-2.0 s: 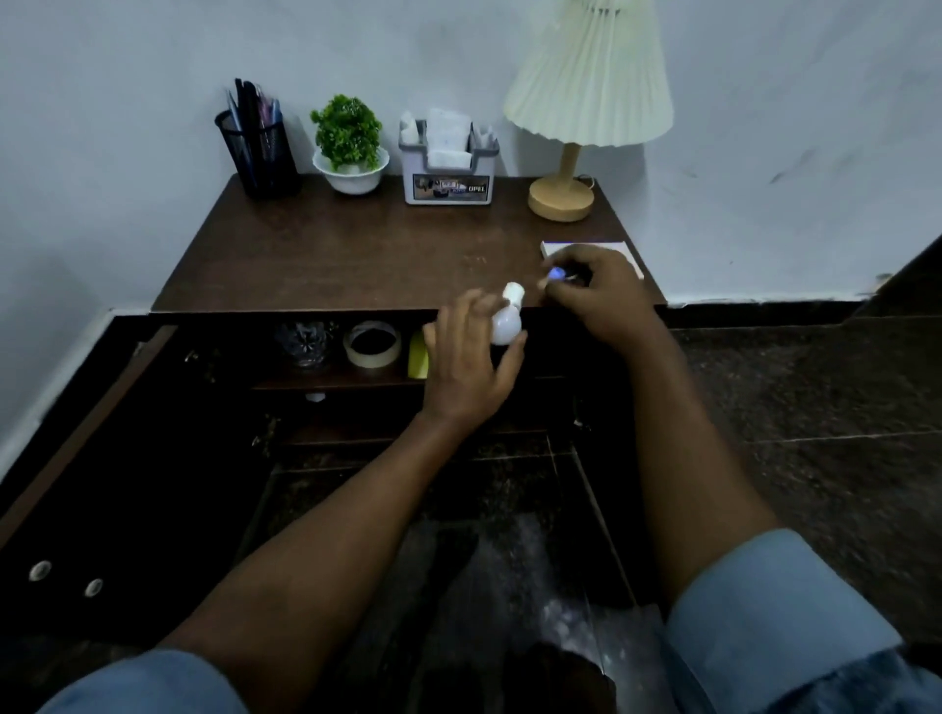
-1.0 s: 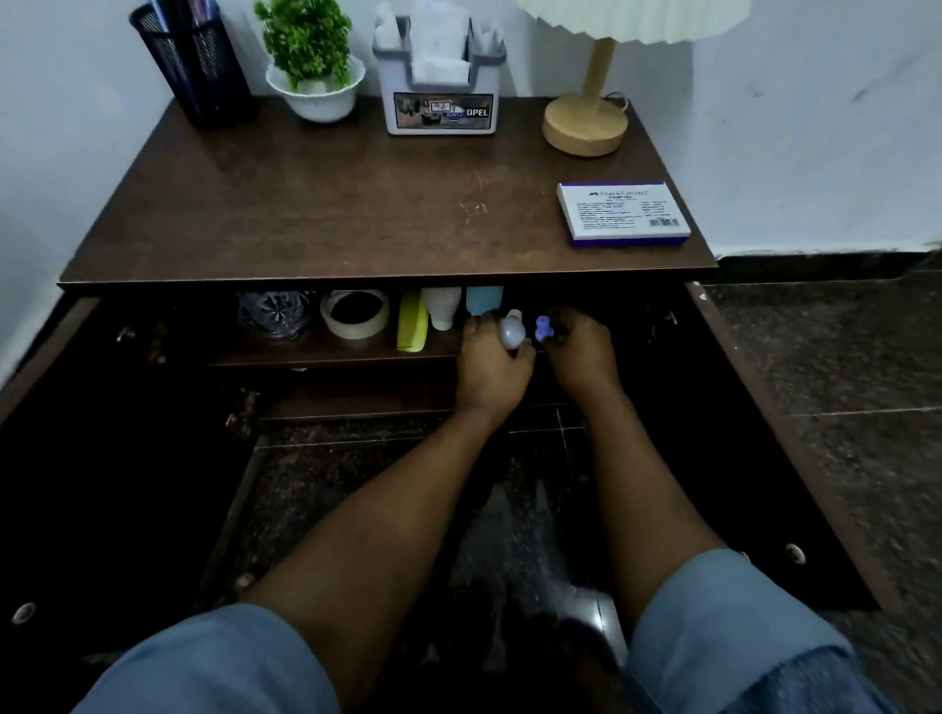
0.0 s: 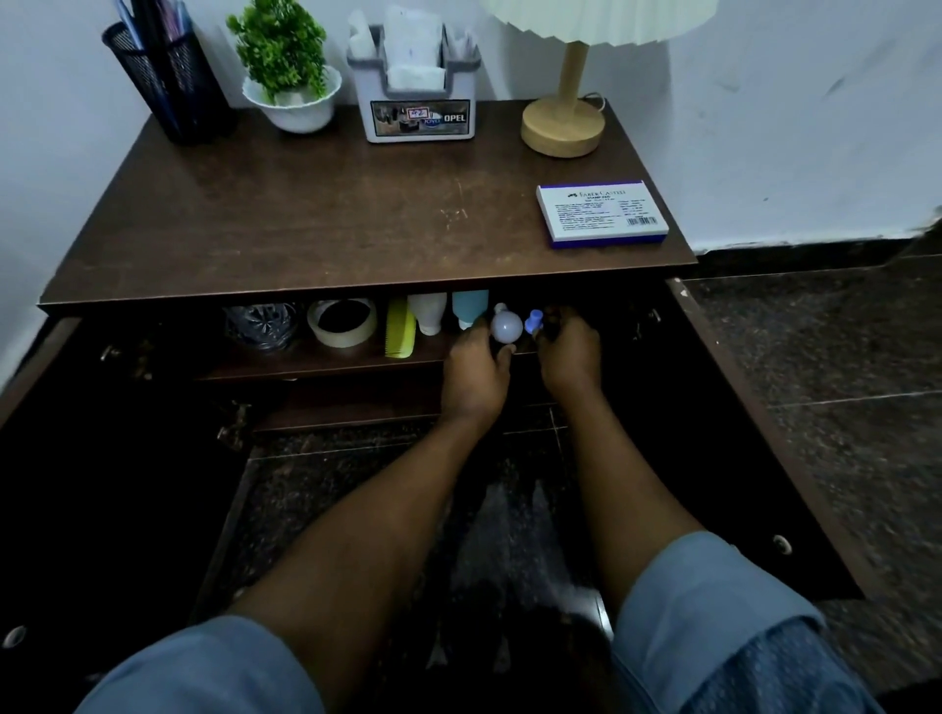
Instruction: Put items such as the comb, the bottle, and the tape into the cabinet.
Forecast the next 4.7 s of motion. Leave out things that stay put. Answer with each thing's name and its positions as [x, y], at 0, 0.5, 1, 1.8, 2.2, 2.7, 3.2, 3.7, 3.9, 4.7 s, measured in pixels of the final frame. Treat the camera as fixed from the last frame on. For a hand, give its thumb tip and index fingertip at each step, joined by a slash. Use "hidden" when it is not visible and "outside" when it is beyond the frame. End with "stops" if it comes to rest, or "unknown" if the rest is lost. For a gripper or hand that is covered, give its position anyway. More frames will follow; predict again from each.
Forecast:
flat white and blue box: [601, 213] [601, 213] [595, 208] [602, 368] [587, 353] [580, 332] [574, 322] [574, 320] stops
left hand: [508, 344]/[496, 318] [515, 355]/[504, 343] [570, 231]/[559, 217] [533, 229]/[544, 215] [538, 266]/[513, 223] [536, 263]/[510, 224] [536, 264]/[512, 224] [536, 265]/[510, 225] [536, 264]/[512, 224] [520, 286]/[503, 234]
right hand: [540, 332]/[538, 319] [588, 292]/[580, 295] [631, 228]/[641, 197] [603, 408]/[600, 392] [591, 382]/[597, 380] [580, 365]/[587, 354] [582, 351]/[576, 352] [548, 402]/[572, 339] [549, 395]/[572, 335] [522, 374]/[564, 330]

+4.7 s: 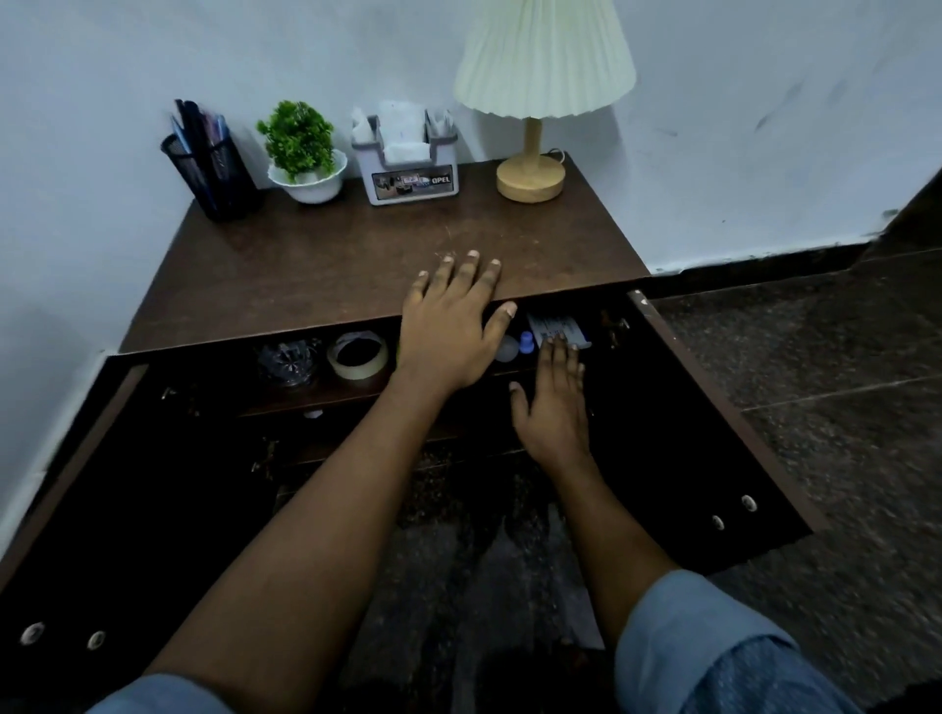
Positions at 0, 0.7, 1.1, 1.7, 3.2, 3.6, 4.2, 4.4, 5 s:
dark wooden cabinet door: [118, 523] [118, 523] [118, 523] [98, 593] [236, 436] [218, 417] stops
dark wooden cabinet door: [699, 434] [699, 434] [699, 434] [699, 434] [699, 434] [699, 434] [699, 434] [684, 470] [665, 468]
left hand: [504, 306]/[487, 267] [313, 323]/[305, 273] [101, 382]/[89, 318] [110, 419]/[119, 348] [350, 350]/[334, 274] [354, 342]/[339, 269] [556, 365]/[552, 289] [626, 372]/[609, 295] [607, 362]/[578, 288]
right hand: [517, 386]/[550, 344] [414, 317]/[405, 236] [176, 424]/[145, 333] [41, 547]/[63, 508] [400, 350]/[351, 276] [397, 333]/[362, 282] [610, 331]/[620, 297] [638, 307]/[646, 296] [651, 367]/[629, 282]

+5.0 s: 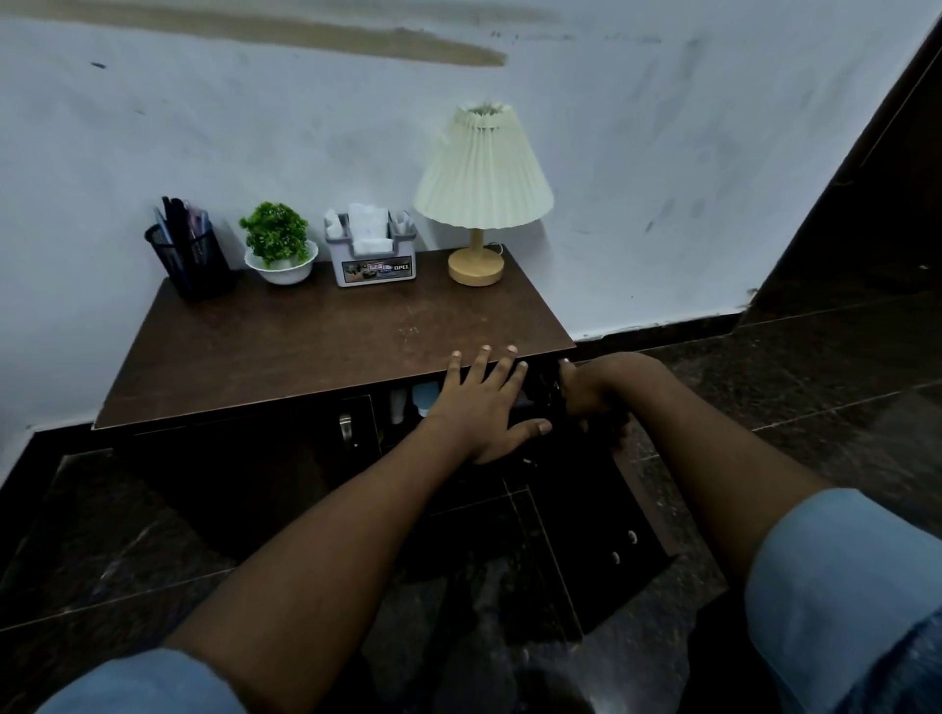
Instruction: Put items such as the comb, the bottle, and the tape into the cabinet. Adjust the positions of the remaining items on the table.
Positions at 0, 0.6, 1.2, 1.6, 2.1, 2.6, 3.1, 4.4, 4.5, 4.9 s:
dark wooden cabinet door: [596, 501] [519, 494] [476, 445] [465, 450] stops
left hand: [546, 418]/[520, 358] [529, 433]/[500, 361] [430, 434]/[432, 352] [365, 418]/[352, 343] [359, 409]/[349, 339] [358, 404]/[346, 338] [331, 318]/[270, 303] [312, 261]/[249, 240] stops
right hand: [581, 421]/[560, 352] [527, 425]/[515, 401] [456, 387]/[461, 350] [401, 412]/[390, 348] [385, 401]/[372, 341] [400, 399]/[371, 340] [376, 324]/[416, 288] [395, 258]/[399, 230] [393, 257]/[397, 225] [386, 264]/[395, 218]

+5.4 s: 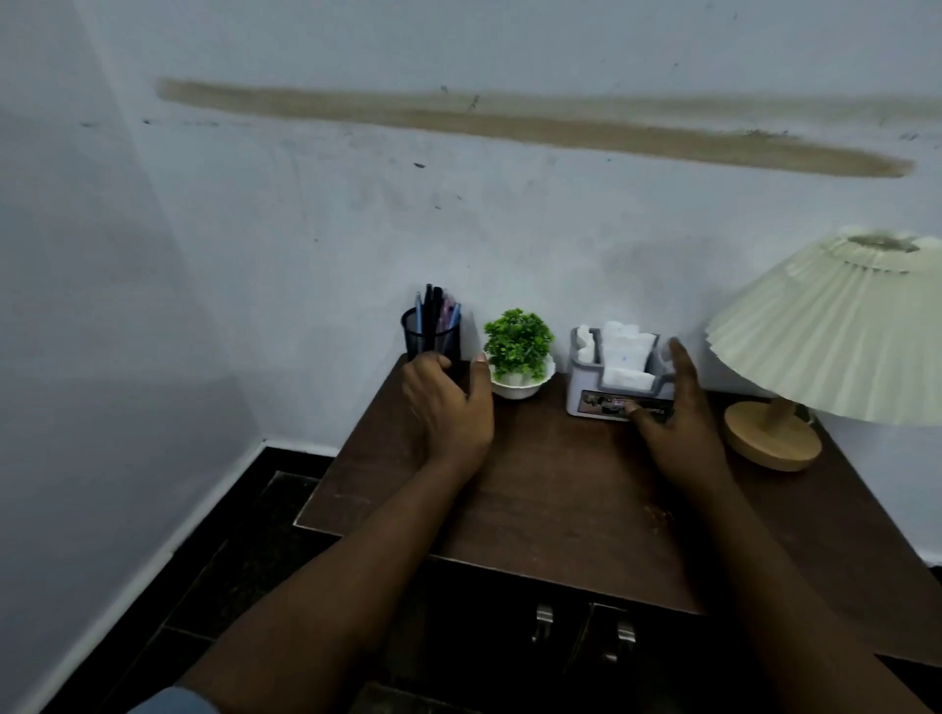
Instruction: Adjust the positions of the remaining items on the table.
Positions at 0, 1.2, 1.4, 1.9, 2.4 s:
left hand: [482, 357]/[450, 362] [460, 401]/[376, 355] [545, 451]/[479, 403] [757, 516]/[720, 450] [758, 520]/[723, 455]
right hand: [628, 406]/[673, 338] [668, 438]/[679, 381] [757, 484]/[762, 460] [755, 446]/[808, 422] [750, 442]/[799, 418]

